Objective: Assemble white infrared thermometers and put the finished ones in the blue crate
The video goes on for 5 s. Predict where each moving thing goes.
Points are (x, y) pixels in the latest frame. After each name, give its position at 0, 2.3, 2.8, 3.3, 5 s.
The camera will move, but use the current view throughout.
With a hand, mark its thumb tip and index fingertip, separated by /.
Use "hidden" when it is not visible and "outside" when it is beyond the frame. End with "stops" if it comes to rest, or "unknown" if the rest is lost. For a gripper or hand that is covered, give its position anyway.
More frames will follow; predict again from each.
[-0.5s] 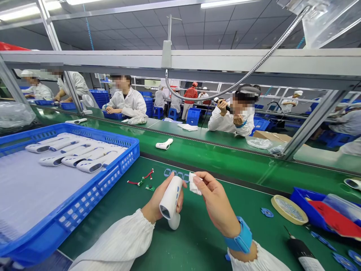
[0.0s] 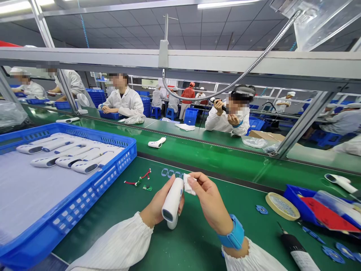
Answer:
small white wiping cloth: (189, 184) hidden hidden hidden (180, 198)
left hand: (175, 174)/(182, 199) (173, 171)/(183, 190) stops

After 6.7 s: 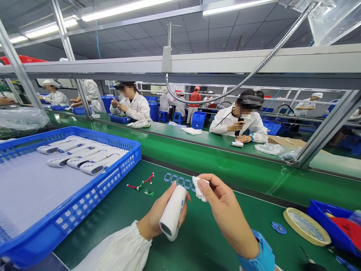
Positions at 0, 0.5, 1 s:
small white wiping cloth: (200, 188) (185, 199) (187, 188)
left hand: (176, 181)/(191, 199) (177, 180)/(183, 201) (176, 180)/(186, 202)
right hand: (199, 179)/(195, 182) (183, 195)/(178, 196) (189, 188)/(184, 188)

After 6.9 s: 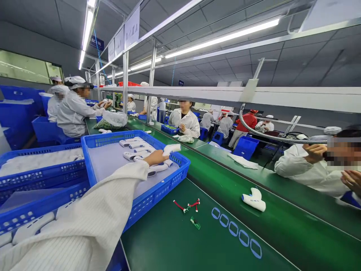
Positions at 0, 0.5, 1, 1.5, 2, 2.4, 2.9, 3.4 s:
white infrared thermometer: (170, 151) (224, 213) outside outside outside outside outside outside
left hand: (170, 152)/(169, 152) (241, 235)/(232, 226) outside outside/(266, 270) outside/(256, 256) outside/(259, 261) outside/(256, 253) outside/(254, 251)

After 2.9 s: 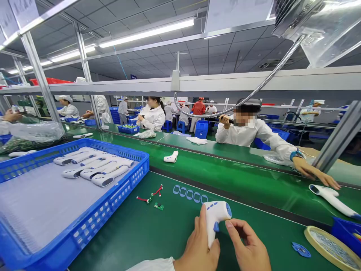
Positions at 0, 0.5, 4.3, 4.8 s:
white infrared thermometer: (213, 218) (213, 216) (234, 246) (220, 229)
left hand: (218, 245)/(201, 204) (215, 241)/(200, 204) (235, 260)/(232, 259) (212, 192)/(220, 203)
right hand: (226, 222)/(226, 225) (226, 221)/(224, 222) (226, 212)/(227, 233) unknown

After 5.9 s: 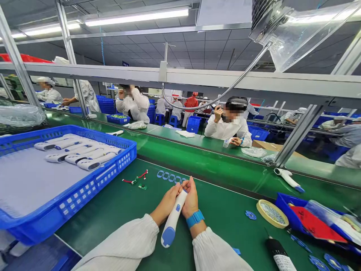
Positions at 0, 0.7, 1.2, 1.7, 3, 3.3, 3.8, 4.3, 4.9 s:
white infrared thermometer: (175, 212) (173, 215) (173, 216) (178, 216) (176, 209) (174, 213) (174, 220) (174, 223) (177, 228)
left hand: (180, 182)/(183, 194) (183, 169)/(186, 185) (178, 170)/(178, 186) (187, 183)/(192, 192) (174, 173)/(175, 189) (174, 174)/(174, 192) (178, 176)/(176, 198) (179, 177)/(177, 202) (182, 182)/(180, 207)
right hand: (192, 175)/(185, 186) (186, 171)/(179, 186) (190, 172)/(181, 189) (197, 174)/(189, 185) (171, 235)/(178, 211) (166, 243)/(173, 218) unknown

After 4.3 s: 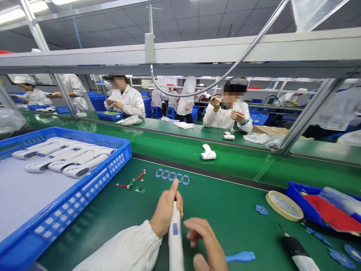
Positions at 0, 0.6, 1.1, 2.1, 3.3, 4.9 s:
white infrared thermometer: (175, 236) (179, 240) (182, 243) (198, 249) (198, 254) (64, 143)
left hand: (178, 179)/(177, 208) (182, 184)/(182, 215) (183, 189)/(186, 216) (194, 217)/(204, 210) (195, 221)/(204, 214) (82, 138)/(81, 143)

